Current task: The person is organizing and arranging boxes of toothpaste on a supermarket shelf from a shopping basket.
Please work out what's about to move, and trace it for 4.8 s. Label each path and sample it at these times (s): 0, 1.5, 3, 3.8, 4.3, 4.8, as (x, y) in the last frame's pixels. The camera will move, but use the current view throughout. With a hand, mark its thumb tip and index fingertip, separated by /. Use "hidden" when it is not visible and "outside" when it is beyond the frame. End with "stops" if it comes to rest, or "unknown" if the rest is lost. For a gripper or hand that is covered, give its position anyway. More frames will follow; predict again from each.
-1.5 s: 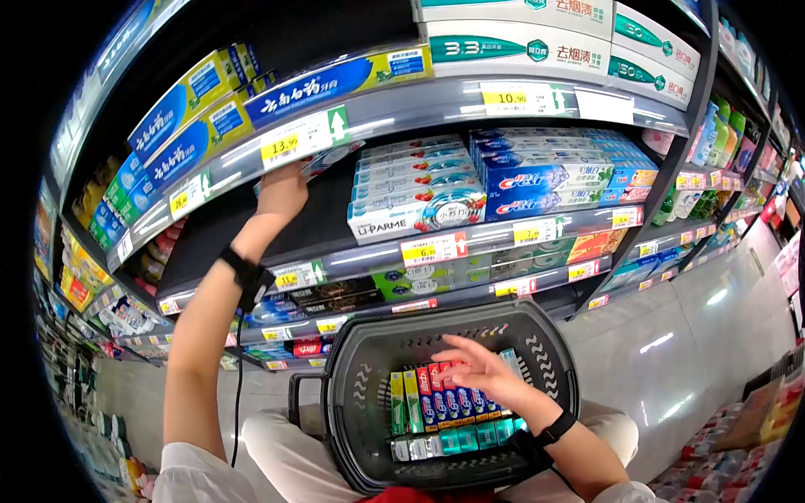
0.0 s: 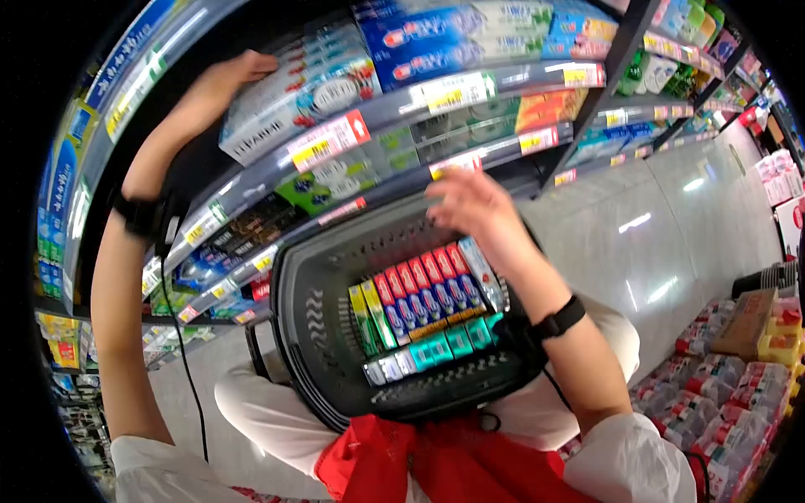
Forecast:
white LI-PARME toothpaste box: (482, 274) (396, 302) (402, 260) (396, 259) (386, 257) (382, 262)
left hand: (247, 60)/(268, 61) (377, 304)/(383, 292) (220, 61)/(207, 47) (200, 71)/(189, 60) (192, 69)/(179, 53) (214, 86)/(215, 64)
right hand: (456, 185)/(448, 160) (411, 283)/(415, 239) (431, 208)/(423, 202) (419, 213)/(413, 208) (413, 213)/(407, 209) (411, 221)/(403, 216)

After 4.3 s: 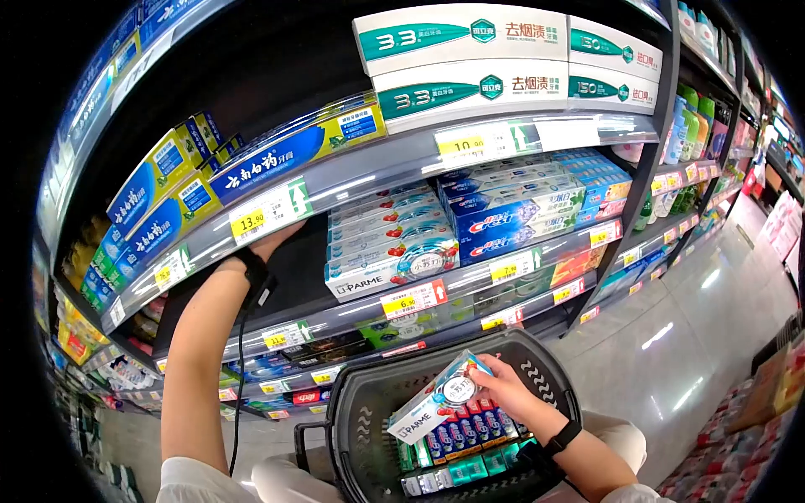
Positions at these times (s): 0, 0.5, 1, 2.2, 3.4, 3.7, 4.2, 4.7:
white LI-PARME toothpaste box: (439, 399) (438, 401) (437, 400) (421, 317) (386, 244) (384, 245) (429, 225) (429, 225)
left hand: (289, 190)/(279, 167) (323, 228)/(323, 206) (337, 228)/(337, 207) (353, 332)/(347, 298) (296, 225)/(316, 215) (295, 225)/(318, 214) (309, 225)/(299, 211) (444, 240)/(420, 174)
right hand: (472, 368)/(464, 364) (472, 375)/(464, 369) (474, 374)/(464, 366) (550, 333)/(518, 323) (539, 331)/(506, 328) stops

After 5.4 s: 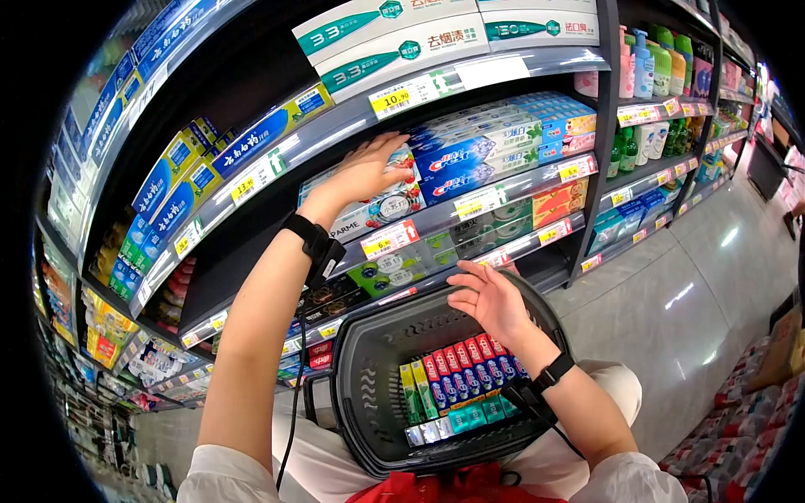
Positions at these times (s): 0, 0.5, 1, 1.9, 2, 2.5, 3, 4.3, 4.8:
black plastic shopping basket: (450, 375) (450, 375) (450, 375) (450, 375) (450, 375) (450, 375) (455, 379) (436, 394) (404, 399)

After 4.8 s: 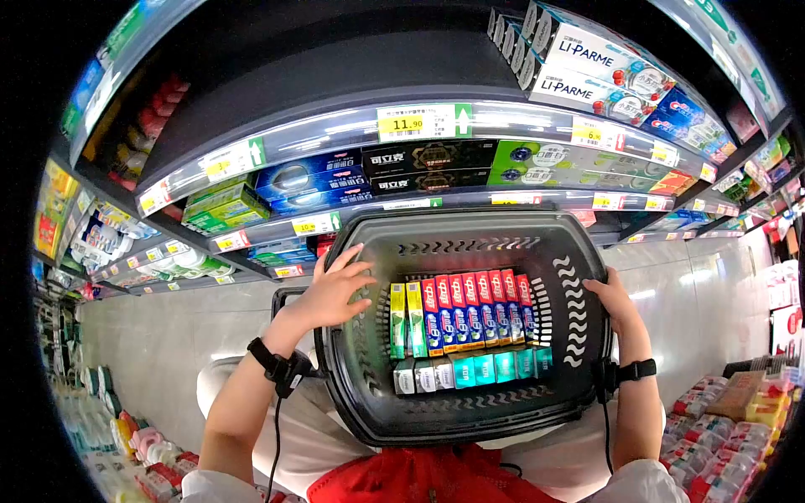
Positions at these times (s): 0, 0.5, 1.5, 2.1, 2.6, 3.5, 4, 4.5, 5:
white LI-PARME toothpaste box: (606, 63) (606, 63) (606, 63) (606, 63) (606, 63) (607, 47) (463, 2) (435, 28) (452, 26)
black plastic shopping basket: (463, 327) (436, 335) (428, 330) (449, 319) (504, 320) stops
left hand: (367, 302)/(372, 281) (374, 321)/(371, 293) (383, 349)/(380, 330) (398, 316)/(393, 294) (480, 300)/(473, 278) (605, 63)/(579, 3) (470, 6)/outside (450, 28)/outside (377, 36)/(363, 22)
right hand: (587, 277)/(596, 265) (558, 276)/(558, 270) (542, 304)/(548, 273) (583, 290)/(572, 282) (627, 281)/(616, 277) (614, 293)/(604, 286) (605, 303)/(602, 294) (598, 281)/(589, 279) (599, 288)/(593, 276)

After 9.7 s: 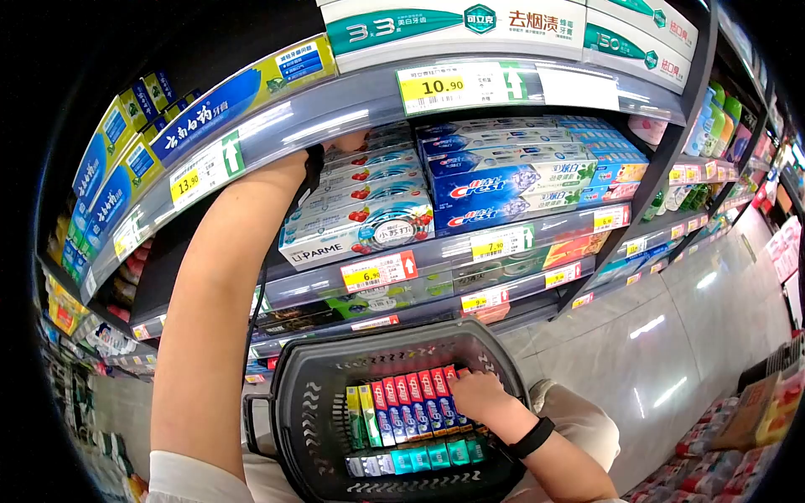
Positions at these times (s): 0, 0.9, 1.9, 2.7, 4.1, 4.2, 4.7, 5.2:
white LI-PARME toothpaste box: (386, 464) (386, 464) (386, 464) (389, 455) (349, 388) (350, 386) (354, 383) (257, 241)
left hand: (376, 114)/(374, 100) (380, 120)/(382, 102) (393, 471)/(407, 434) (382, 461)/(388, 433) (280, 379)/(327, 392) (285, 379)/(325, 386) (318, 396)/(304, 364) (210, 284)/(212, 263)
right hand: (462, 390)/(461, 383) (464, 390)/(459, 382) (478, 412)/(482, 403) (481, 404)/(477, 399) (412, 351)/(404, 363) (410, 355)/(403, 354) (405, 378)/(402, 343) (432, 371)/(422, 343)

